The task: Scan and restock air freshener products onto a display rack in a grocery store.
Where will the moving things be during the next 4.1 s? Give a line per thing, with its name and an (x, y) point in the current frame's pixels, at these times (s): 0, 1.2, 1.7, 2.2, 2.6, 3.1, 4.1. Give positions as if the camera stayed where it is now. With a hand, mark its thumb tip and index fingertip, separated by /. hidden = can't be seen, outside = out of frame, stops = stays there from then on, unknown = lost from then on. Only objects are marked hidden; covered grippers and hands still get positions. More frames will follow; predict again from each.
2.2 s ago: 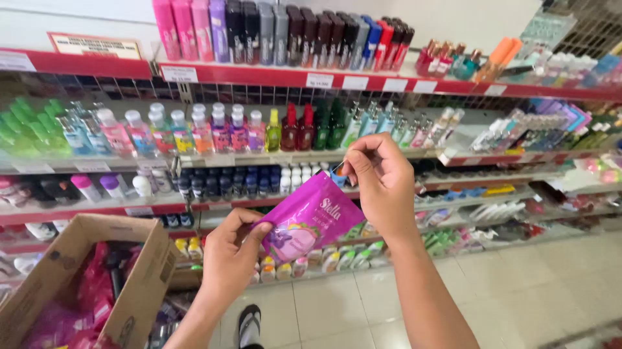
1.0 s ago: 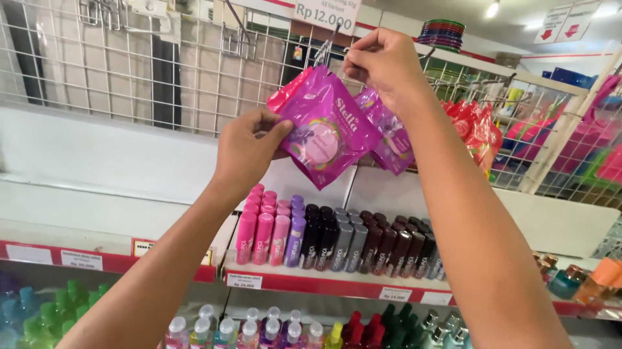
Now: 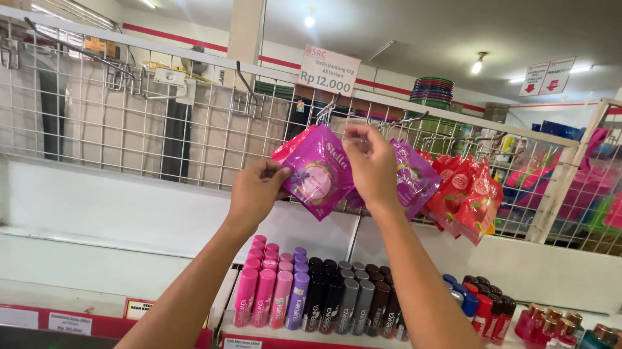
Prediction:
purple Stella air freshener pouch: (318, 173) (310, 163) hidden hidden hidden hidden hidden
left hand: (288, 170)/(287, 172) (252, 276)/(255, 271) unknown
right hand: (346, 143)/(346, 132) (332, 333)/(326, 327) unknown

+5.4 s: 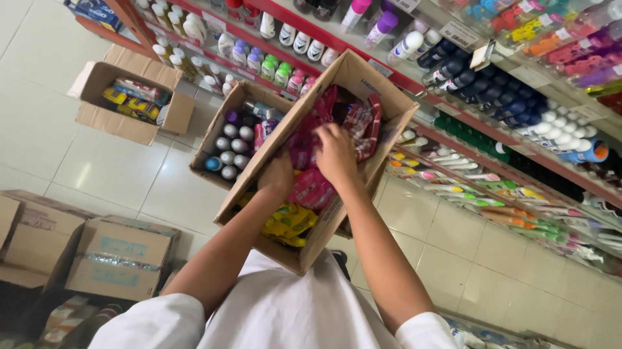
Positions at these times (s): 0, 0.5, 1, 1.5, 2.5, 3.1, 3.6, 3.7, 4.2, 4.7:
purple Stella air freshener pouch: (302, 155) (300, 172) (301, 173) (296, 192) (309, 198) (364, 235) (369, 261) (378, 275) (419, 339) (411, 310)
left hand: (286, 167)/(282, 140) (289, 163)/(287, 154) (278, 164)/(272, 159) (282, 165)/(281, 166) (269, 180)/(294, 181) (352, 258)/(349, 246) (346, 281)/(357, 274) (351, 295)/(349, 294) (409, 320)/(406, 310) (408, 310)/(408, 298)
right hand: (316, 150)/(315, 132) (314, 160)/(312, 160) (293, 199)/(293, 188) (290, 157)/(286, 144) (331, 218)/(322, 217) (385, 256)/(376, 265) (397, 285)/(390, 294) (404, 296)/(394, 306) outside (426, 323)/(418, 305)

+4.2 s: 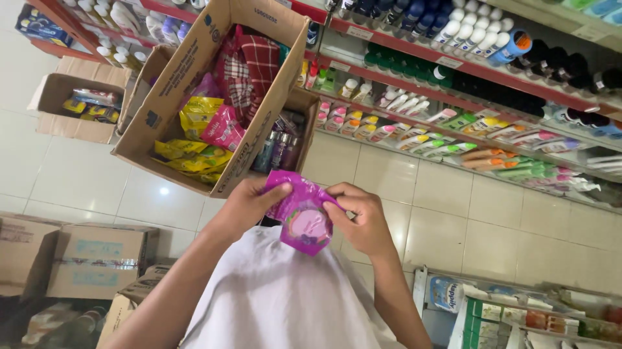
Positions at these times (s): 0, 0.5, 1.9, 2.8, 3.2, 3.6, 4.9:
purple Stella air freshener pouch: (302, 211) (304, 194) (145, 80) (177, 87) (164, 80) (194, 61) (345, 153)
red plaid cloth: (248, 73) (248, 73) (239, 55) outside outside (280, 6) (409, 75)
left hand: (293, 198)/(299, 196) (290, 188)/(296, 181) (113, 73)/(136, 71) (157, 83)/(197, 98) (148, 71)/(199, 79) (165, 107)/(219, 83) (348, 152)/(382, 108)
right hand: (324, 208)/(323, 212) (319, 205)/(317, 194) (245, 71)/(255, 65) (114, 31)/outside (138, 44)/outside (267, 47)/(294, 20) (381, 192)/(434, 107)

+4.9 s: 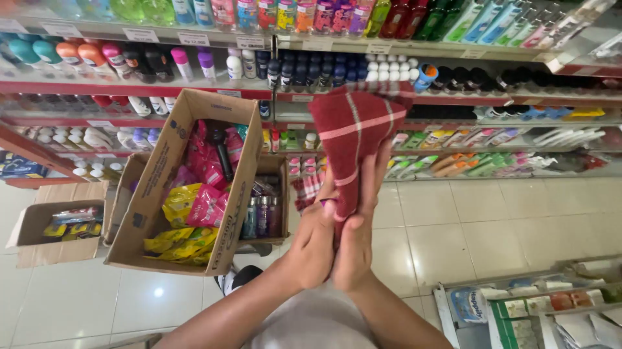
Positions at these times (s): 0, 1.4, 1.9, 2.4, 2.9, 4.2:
purple Stella air freshener pouch: (328, 202) (353, 144) (346, 188) (319, 189) (310, 204) (347, 212)
red plaid cloth: (355, 136) (380, 159) (402, 125) (358, 123) (343, 148) (373, 144)
left hand: (331, 200)/(346, 160) (360, 215)/(383, 184) (325, 193)/(358, 190) (318, 191)/(347, 186) (297, 200)/(324, 185) (353, 238)/(366, 174)
right hand: (363, 223)/(378, 152) (390, 211)/(381, 176) (391, 188)/(405, 140) (347, 206)/(354, 154) (340, 207)/(345, 160) (398, 223)/(398, 161)

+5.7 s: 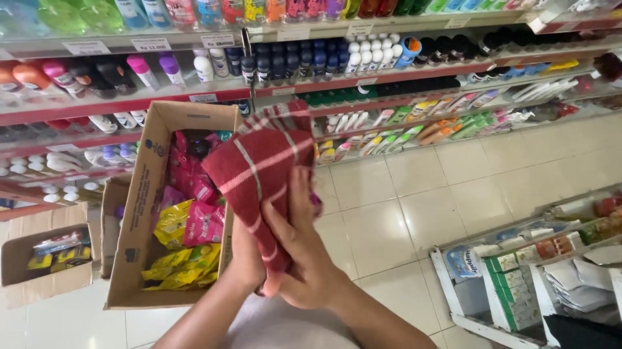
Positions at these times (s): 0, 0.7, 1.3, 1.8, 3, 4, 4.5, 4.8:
purple Stella air freshener pouch: (315, 202) (294, 196) (275, 190) (361, 189) (396, 203) (384, 216) (395, 211) (402, 214)
red plaid cloth: (264, 174) (233, 188) (294, 195) (382, 174) (424, 199) (411, 245) (407, 242) (408, 250)
left hand: (254, 216)/(251, 160) (223, 193)/(262, 169) (264, 227)/(264, 169) (358, 223)/(344, 169) (387, 220)/(373, 154) (382, 205)/(385, 194) (401, 218)/(401, 197) (406, 216)/(408, 198)
right hand: (275, 258)/(271, 191) (236, 246)/(243, 170) (283, 195)/(315, 138) (393, 187)/(383, 141) (467, 159)/(434, 149) (398, 230)/(392, 214) (405, 227)/(398, 213) (403, 218)/(411, 211)

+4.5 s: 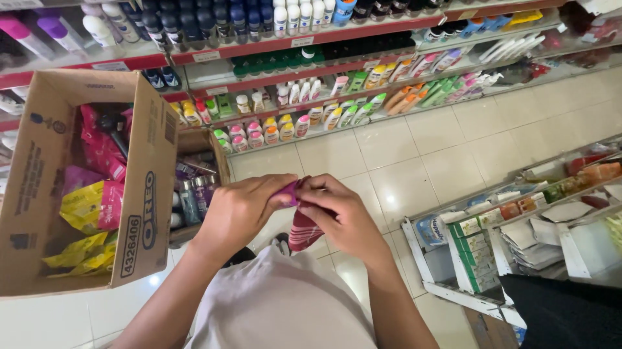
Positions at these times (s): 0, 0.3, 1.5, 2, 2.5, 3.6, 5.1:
purple Stella air freshener pouch: (289, 192) (298, 195) (258, 204) hidden hidden (14, 239) (97, 249)
red plaid cloth: (305, 225) (306, 233) (291, 226) (199, 244) (115, 221) (97, 238) (157, 213)
left hand: (290, 199)/(291, 176) (298, 196)/(302, 177) (259, 179)/(264, 176) (201, 224)/(204, 222) (125, 224)/(124, 218) outside (60, 237)/(66, 226)
right hand: (304, 209)/(296, 194) (303, 199)/(310, 191) (286, 225)/(274, 200) (201, 245)/(203, 198) (120, 245)/(99, 188) (81, 233)/(91, 200) (141, 216)/(139, 209)

